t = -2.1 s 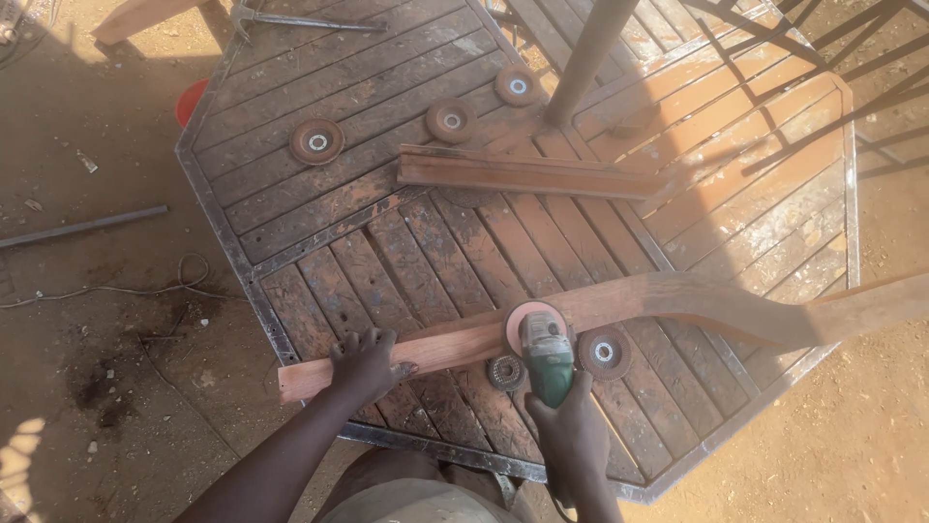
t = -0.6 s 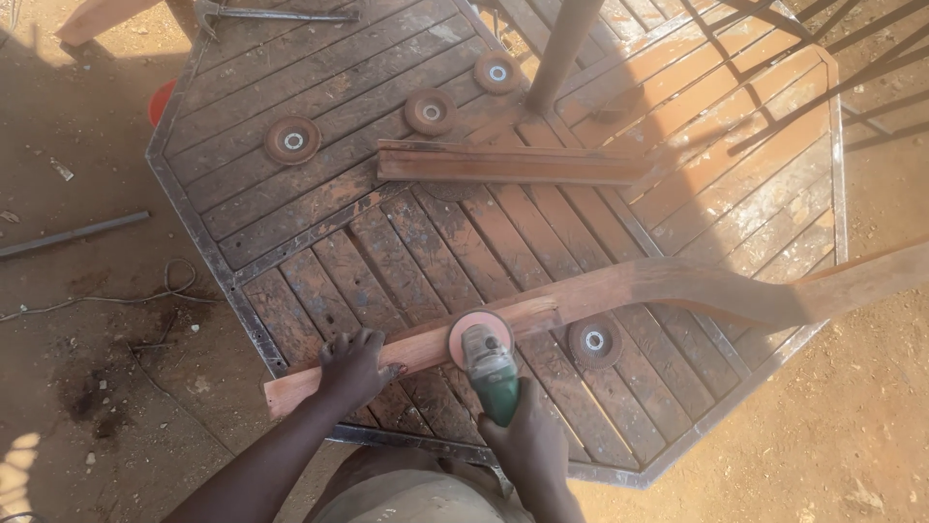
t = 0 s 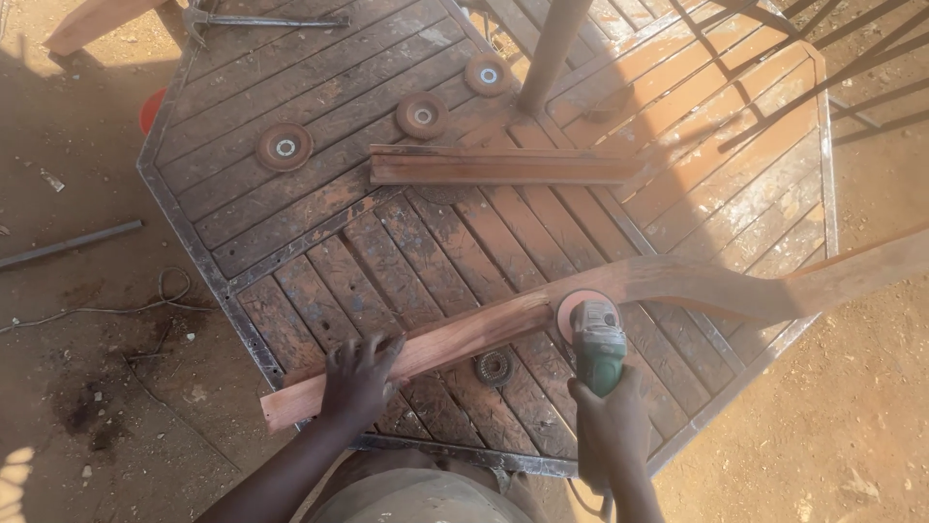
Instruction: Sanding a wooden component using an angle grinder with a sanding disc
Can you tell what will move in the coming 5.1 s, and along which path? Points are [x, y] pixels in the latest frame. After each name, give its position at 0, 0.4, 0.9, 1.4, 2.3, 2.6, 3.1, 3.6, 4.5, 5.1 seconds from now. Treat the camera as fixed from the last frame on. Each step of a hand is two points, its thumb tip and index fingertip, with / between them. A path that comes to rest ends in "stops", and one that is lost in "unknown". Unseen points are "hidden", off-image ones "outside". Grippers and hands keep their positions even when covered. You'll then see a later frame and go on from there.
green angle grinder with sanding disc: [598, 349] [524, 368] [529, 369] [539, 364] [526, 371] [497, 385] [574, 361] [556, 375] [574, 374] [469, 386]
left hand: [402, 383]/[399, 335] [365, 401]/[366, 358] [366, 408]/[392, 340] stops
right hand: [573, 384]/[608, 382] [508, 416]/[541, 396] [515, 414]/[550, 402] [522, 409]/[555, 391] [510, 417]/[542, 400] [494, 434]/[521, 410] [552, 400]/[581, 392] [543, 419]/[572, 405] [558, 416]/[589, 398] [468, 433]/[496, 403]

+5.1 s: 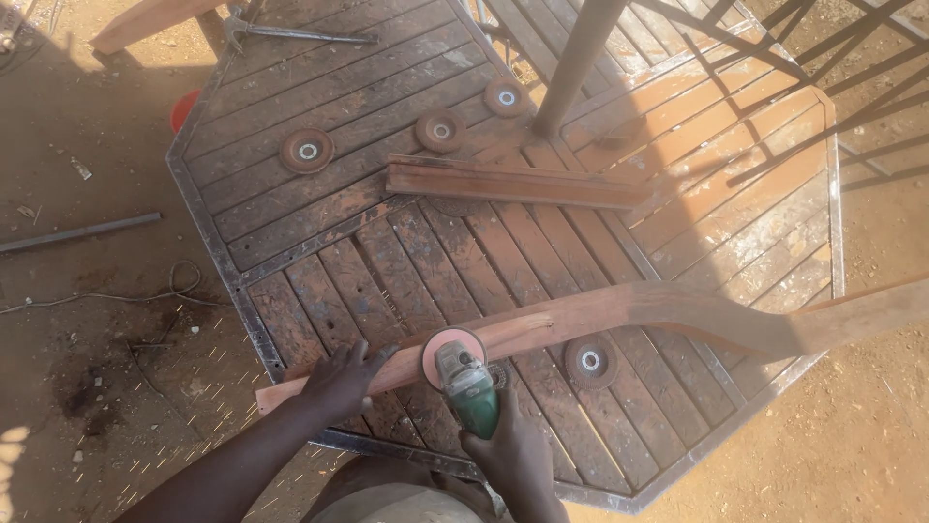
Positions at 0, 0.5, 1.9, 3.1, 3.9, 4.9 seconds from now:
green angle grinder with sanding disc: [469, 389] [617, 357] [489, 378] [613, 380] [459, 396] [323, 420]
short straight reddish wooden piece: [405, 366] [406, 365] [425, 363] [427, 359] [418, 365] [409, 369]
left hand: [369, 408]/[393, 347] [368, 408]/[394, 347] [312, 417]/[320, 367] [312, 416]/[320, 367] [307, 420]/[304, 365] [215, 405]/[277, 396]
right hand: [465, 436]/[495, 409] [594, 388]/[622, 393] [477, 423]/[511, 399] [587, 412]/[623, 411] [441, 446]/[472, 426] [313, 473]/[355, 427]

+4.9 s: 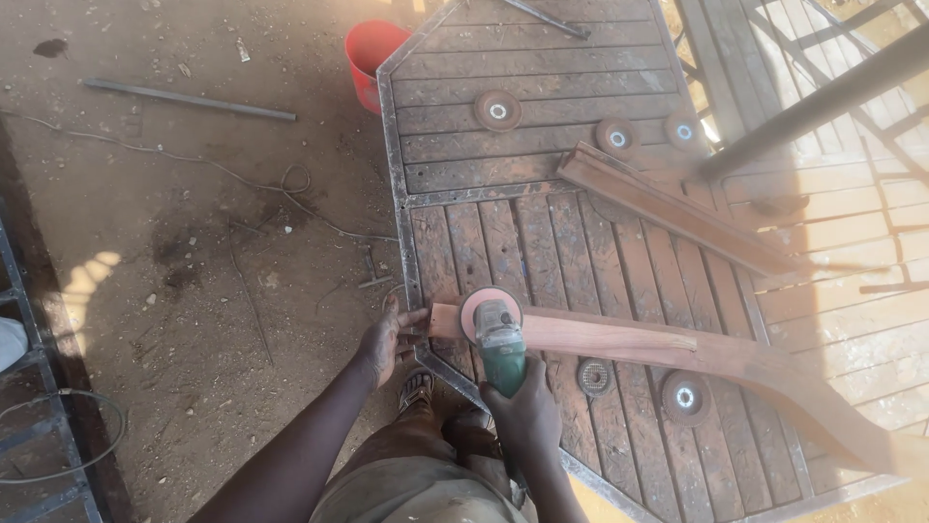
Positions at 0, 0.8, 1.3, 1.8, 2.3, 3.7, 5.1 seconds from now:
green angle grinder with sanding disc: [499, 346] [480, 344] [481, 353] [485, 362] [488, 364] [658, 442] [610, 367]
left hand: [388, 297]/[429, 312] [378, 296]/[434, 319] [378, 290]/[437, 316] [377, 290]/[436, 316] [379, 288]/[436, 317] [500, 345]/[498, 306] [479, 336]/[491, 300]
right hand: [485, 387]/[521, 363] [465, 387]/[499, 368] [465, 398]/[500, 378] [468, 409]/[506, 381] [471, 409]/[506, 387] [622, 462]/[645, 465] [586, 394]/[617, 400]

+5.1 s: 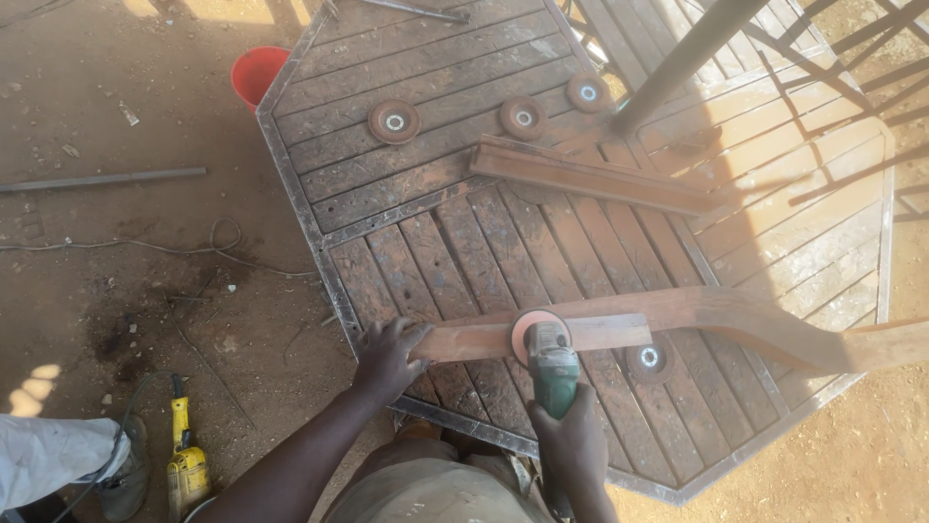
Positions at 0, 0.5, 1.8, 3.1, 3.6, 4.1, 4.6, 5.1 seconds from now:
green angle grinder with sanding disc: [552, 368] [664, 356] [614, 345] [598, 378] [701, 376] [515, 386] [720, 366] [725, 406]
left hand: [426, 363]/[429, 324] [425, 362]/[430, 322] [427, 363]/[429, 323] [425, 364]/[428, 324] [428, 363]/[429, 323] [426, 361]/[426, 323] [429, 361]/[426, 321] [491, 355]/[499, 316]
right hand: [532, 404]/[567, 398] [640, 382]/[666, 391] [589, 378]/[625, 379] [582, 415]/[614, 408] [674, 402]/[697, 408] [511, 434]/[537, 415] [697, 391]/[725, 395] [705, 439]/[719, 435]

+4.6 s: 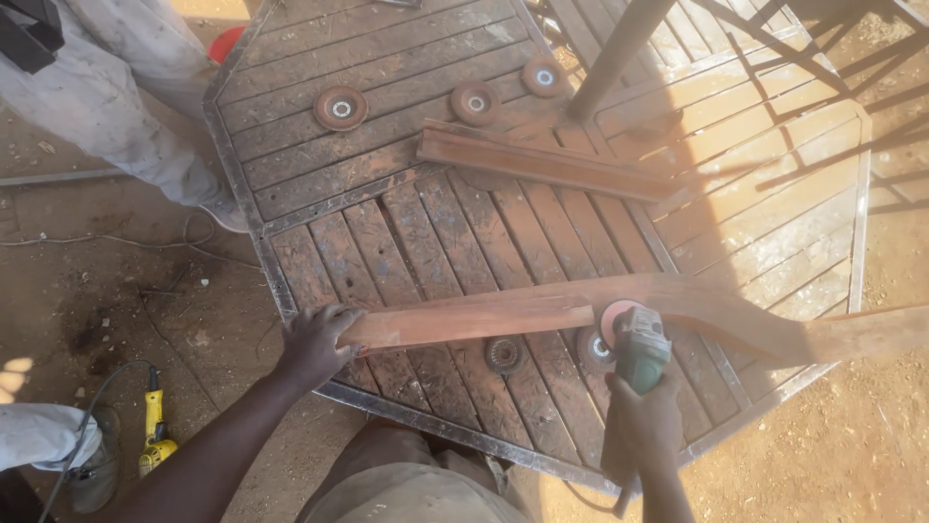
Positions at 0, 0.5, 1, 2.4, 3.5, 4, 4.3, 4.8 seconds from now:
green angle grinder with sanding disc: [640, 352] [649, 394] [626, 384] [564, 362] [638, 357] [546, 378] [633, 369] [559, 385]
short straight reddish wooden piece: [462, 323] [450, 319] [445, 341] stops
left hand: [359, 349]/[358, 308] [430, 344]/[438, 303] [445, 370]/[439, 313] [454, 361]/[440, 315] stops
right hand: [613, 377]/[648, 382] [622, 427]/[644, 424] [604, 422]/[626, 410] [554, 401]/[582, 388] [615, 388]/[642, 393] [540, 424]/[564, 403] [612, 400]/[642, 400] [548, 430]/[575, 403]

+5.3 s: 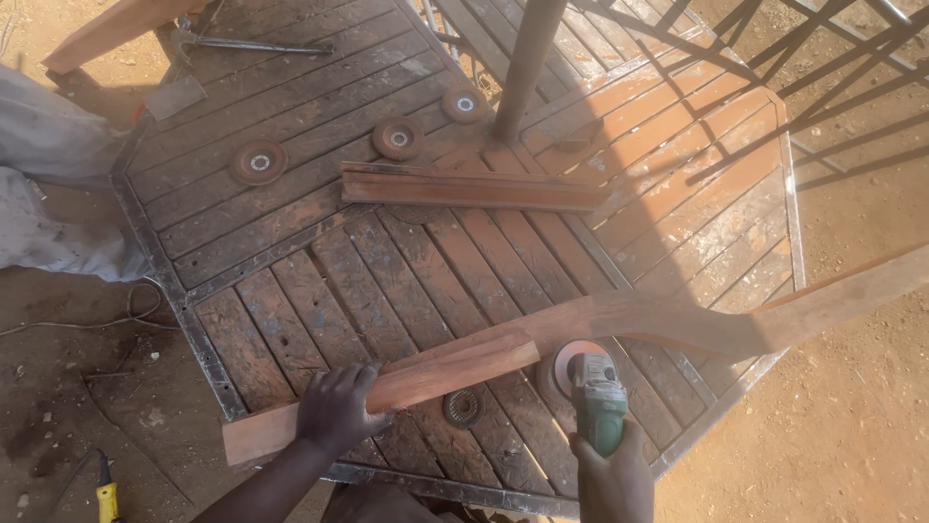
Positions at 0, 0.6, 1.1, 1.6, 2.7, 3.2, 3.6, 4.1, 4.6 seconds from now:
green angle grinder with sanding disc: [598, 401] [498, 406] [588, 386] [496, 396] [550, 372] [440, 412] [483, 404] [435, 409] [419, 420]
left hand: [394, 414]/[376, 364] [398, 413]/[375, 363] [393, 413]/[375, 365] [394, 412]/[375, 369] [380, 432]/[362, 366] [276, 454]/[280, 400] stops
right hand: [574, 434]/[606, 432] [488, 454]/[519, 431] [565, 421]/[599, 413] [489, 444]/[518, 424] [531, 407]/[566, 406] [431, 464]/[467, 441] [470, 452]/[506, 435] [421, 457]/[462, 432] [405, 472]/[442, 441]

